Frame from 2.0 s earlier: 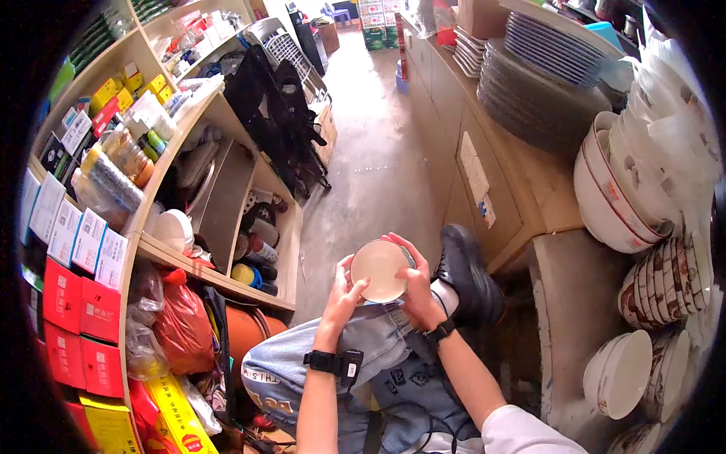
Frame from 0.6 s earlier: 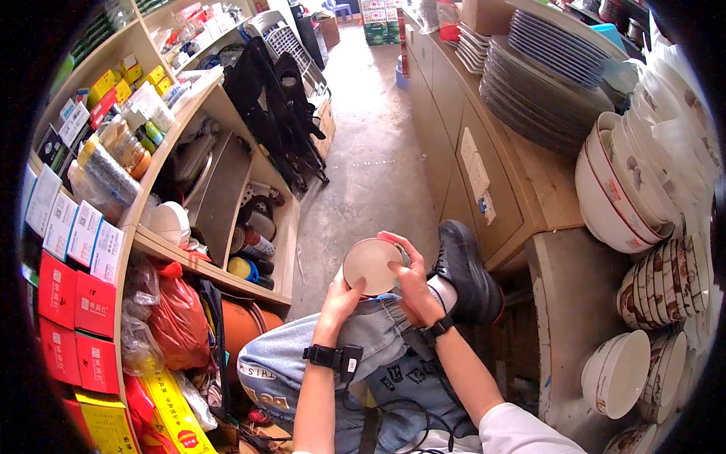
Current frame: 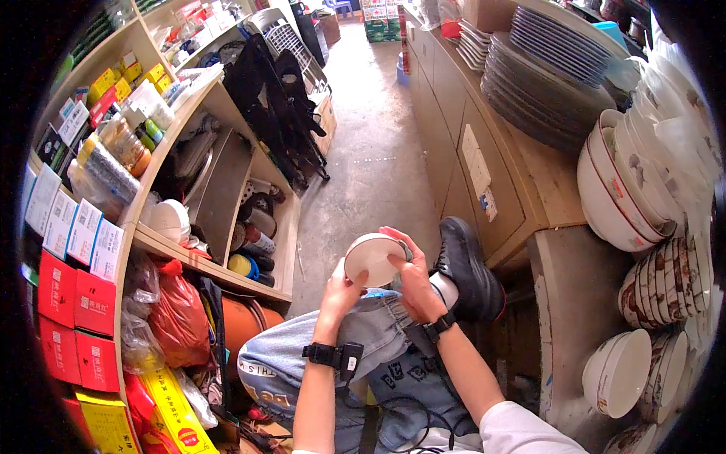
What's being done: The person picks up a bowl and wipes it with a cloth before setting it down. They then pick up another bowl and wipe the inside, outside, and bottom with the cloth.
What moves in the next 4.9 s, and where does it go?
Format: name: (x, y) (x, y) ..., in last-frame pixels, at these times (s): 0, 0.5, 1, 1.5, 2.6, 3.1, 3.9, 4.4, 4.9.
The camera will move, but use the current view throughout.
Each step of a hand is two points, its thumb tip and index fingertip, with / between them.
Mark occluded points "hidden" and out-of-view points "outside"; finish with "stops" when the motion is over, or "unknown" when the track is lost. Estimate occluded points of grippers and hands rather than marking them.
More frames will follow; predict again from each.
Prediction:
small white bowl with red patterned band: (374, 260) (368, 263) (373, 257) (363, 263) (366, 261) (361, 266) (366, 261) (363, 262) (370, 259)
left hand: (366, 271)/(359, 259) (352, 264)/(350, 255) (364, 265)/(356, 255) (349, 262)/(346, 246) (357, 263)/(351, 254) (340, 269)/(342, 254) (355, 262)/(355, 255) (348, 260)/(342, 250) (362, 266)/(359, 261)
right hand: (390, 257)/(385, 228) (376, 260)/(371, 235) (378, 259)/(376, 230) (368, 265)/(365, 238) (371, 260)/(369, 236) (364, 269)/(363, 243) (370, 264)/(369, 237) (370, 264)/(366, 238) (375, 261)/(374, 233)

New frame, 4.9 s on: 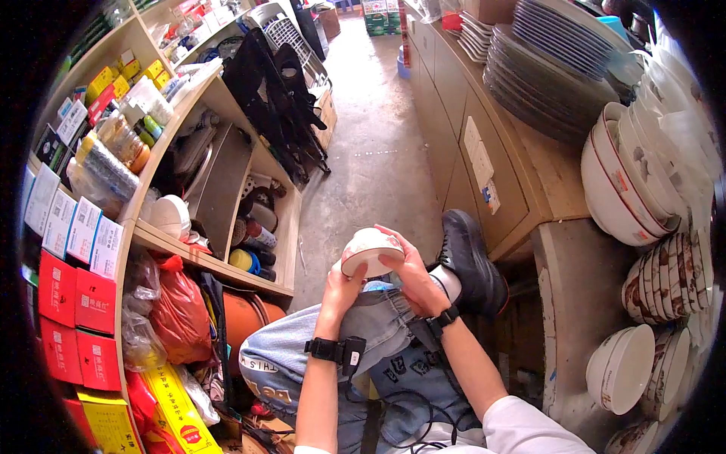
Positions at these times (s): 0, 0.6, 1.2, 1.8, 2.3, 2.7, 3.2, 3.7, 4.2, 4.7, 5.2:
small white bowl with red patterned band: (372, 252) (366, 256) (375, 248) (366, 256) (374, 250) (372, 249) (368, 258) (369, 254) (370, 270) (372, 277) (377, 269)
small grey-green cloth: (389, 249) (387, 248) (389, 248) (391, 247) (393, 247) (395, 246) (397, 246) (400, 244) (399, 281) hidden hidden
left hand: (363, 259)/(361, 254) (343, 260)/(346, 243) (365, 261)/(360, 250) (347, 255)/(347, 242) (361, 256)/(352, 247) (365, 265)/(362, 258) (348, 267)/(347, 233) (348, 261)/(342, 235) (351, 260)/(350, 243) (355, 269)/(353, 250) (366, 259)/(360, 242)
right hand: (377, 253)/(376, 225) (369, 260)/(367, 231) (384, 251)/(380, 222) (377, 256)/(370, 232) (384, 247)/(380, 225) (383, 248)/(380, 226) (382, 255)/(377, 227) (385, 250)/(379, 227) (386, 238)/(371, 231) (391, 238)/(366, 240) (393, 232)/(377, 237)

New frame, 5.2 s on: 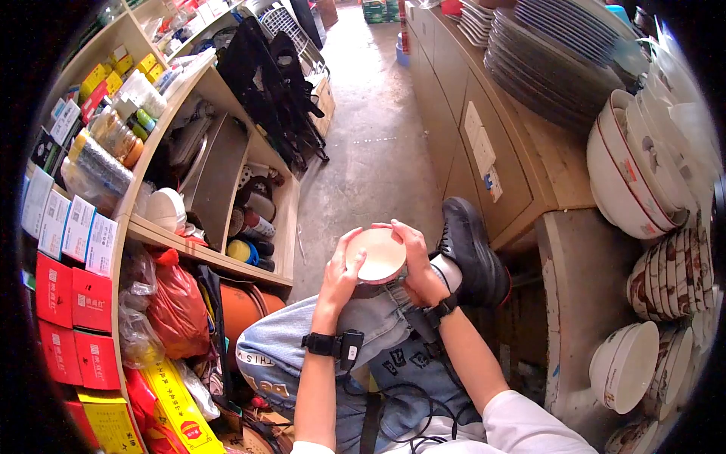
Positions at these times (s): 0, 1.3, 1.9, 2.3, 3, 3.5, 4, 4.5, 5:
left hand: (364, 249)/(358, 231) (366, 258)/(368, 260) (386, 267)/(364, 240) (373, 255)/(362, 236) (387, 264)/(362, 233) (371, 257)/(358, 234) (365, 247)/(363, 222) (373, 253)/(358, 225) (350, 248)/(372, 228)
right hand: (392, 220)/(375, 225) (412, 215)/(410, 246) (407, 217)/(400, 243) (413, 217)/(402, 241) (408, 220)/(402, 249) (417, 221)/(405, 250) (425, 220)/(413, 253) (420, 222)/(409, 255) (426, 215)/(406, 239)

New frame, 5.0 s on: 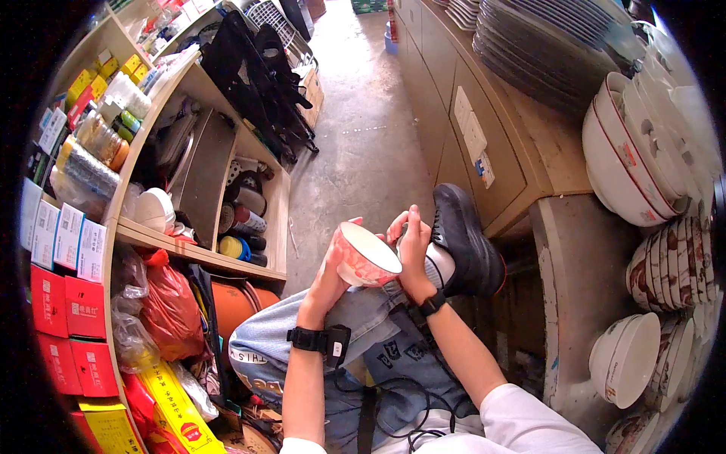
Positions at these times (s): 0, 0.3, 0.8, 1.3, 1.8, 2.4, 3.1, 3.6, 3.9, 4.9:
small white bowl with red patterned band: (366, 255) (344, 246) (336, 238) (335, 241) (467, 420) outside (606, 432) stops
small grey-green cloth: (402, 236) (389, 231) (379, 238) (369, 248) (372, 248) (374, 248) (378, 251) (380, 252) (378, 250) (371, 239)
left hand: (335, 240)/(360, 219) (302, 231)/(342, 210) (300, 230)/(327, 217) (324, 233)/(305, 214) (453, 440)/(359, 383) outside outside/(610, 421) outside/(615, 410) outside/(627, 426) (370, 239)/(369, 231)
right hand: (415, 204)/(395, 229) (396, 202)/(381, 221) (355, 239)/(363, 237) (346, 254)/(358, 233) (364, 257)/(357, 226) (368, 239)/(361, 215) (377, 237)/(368, 214) (375, 236)/(367, 214) (373, 236)/(365, 216) (377, 227)/(370, 207)

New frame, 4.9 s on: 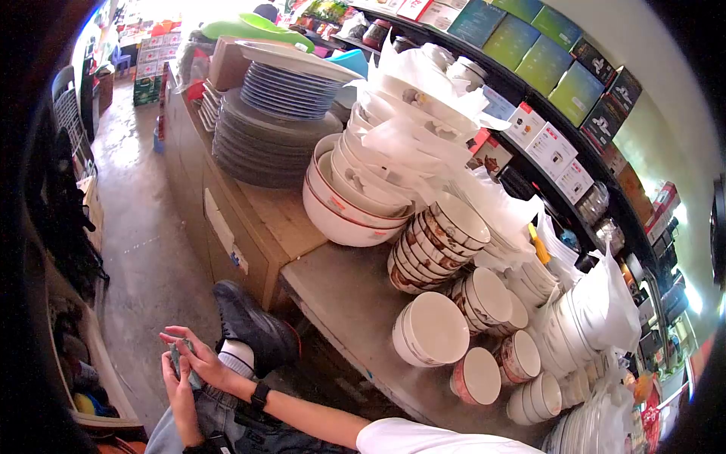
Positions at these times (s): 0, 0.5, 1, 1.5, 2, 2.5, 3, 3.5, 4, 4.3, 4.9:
small white bowl with red flowers: (514, 309) (514, 309) (514, 309) (514, 309) (511, 311) (526, 306) (545, 293) (249, 398) (173, 362) (165, 360) (188, 369)
small grey-green cloth: (179, 353) (179, 355) (180, 356) (178, 360) (179, 360) (176, 363) (179, 373) hidden hidden hidden (163, 342)
left hand: (178, 353)/(175, 347) (178, 355)/(165, 341) (179, 355)/(173, 342) (178, 360)/(173, 347) (180, 359)/(178, 347) (174, 358)/(164, 347) (177, 363)/(170, 347) (166, 365)/(172, 354) (152, 369)/(168, 356) (152, 371)/(159, 350) (166, 369)/(175, 353)
right hand: (178, 341)/(166, 325) (230, 397)/(199, 364) (464, 378)/(472, 353) (511, 322)/(510, 313) (506, 321)/(505, 317) (537, 305)/(535, 304) (562, 306)/(552, 298) (273, 405)/(272, 395) (196, 393)/(188, 384) (199, 356)/(190, 346) (184, 347)/(172, 350)

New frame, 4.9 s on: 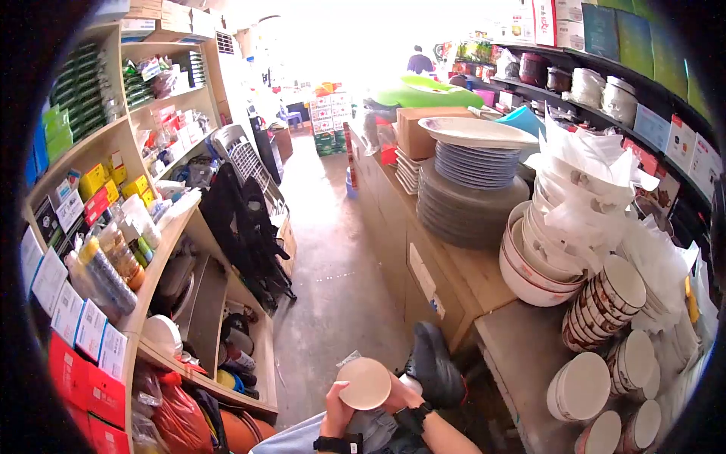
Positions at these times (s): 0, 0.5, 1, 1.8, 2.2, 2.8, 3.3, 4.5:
small white bowl with red flowers: (364, 384) (357, 386) (347, 376) (339, 373) (347, 373) (352, 374) (338, 369) (315, 340)
small grey-green cloth: (348, 360) (367, 356) (368, 358) (365, 369) (373, 373) (375, 364) hidden (330, 325)
left hand: (344, 379)/(357, 370) (339, 380)/(355, 370) (335, 374)/(341, 367) (328, 374)/(332, 364) (328, 368)/(334, 361) (341, 370)/(337, 361) (335, 372)/(327, 362) (303, 342)/(303, 334)
right hand: (367, 367)/(353, 367) (376, 354)/(365, 353) (366, 380)/(368, 355) (369, 358)/(354, 347) (372, 356)/(362, 352) (366, 365)/(362, 350) (352, 360)/(338, 348) (331, 332)/(319, 318)

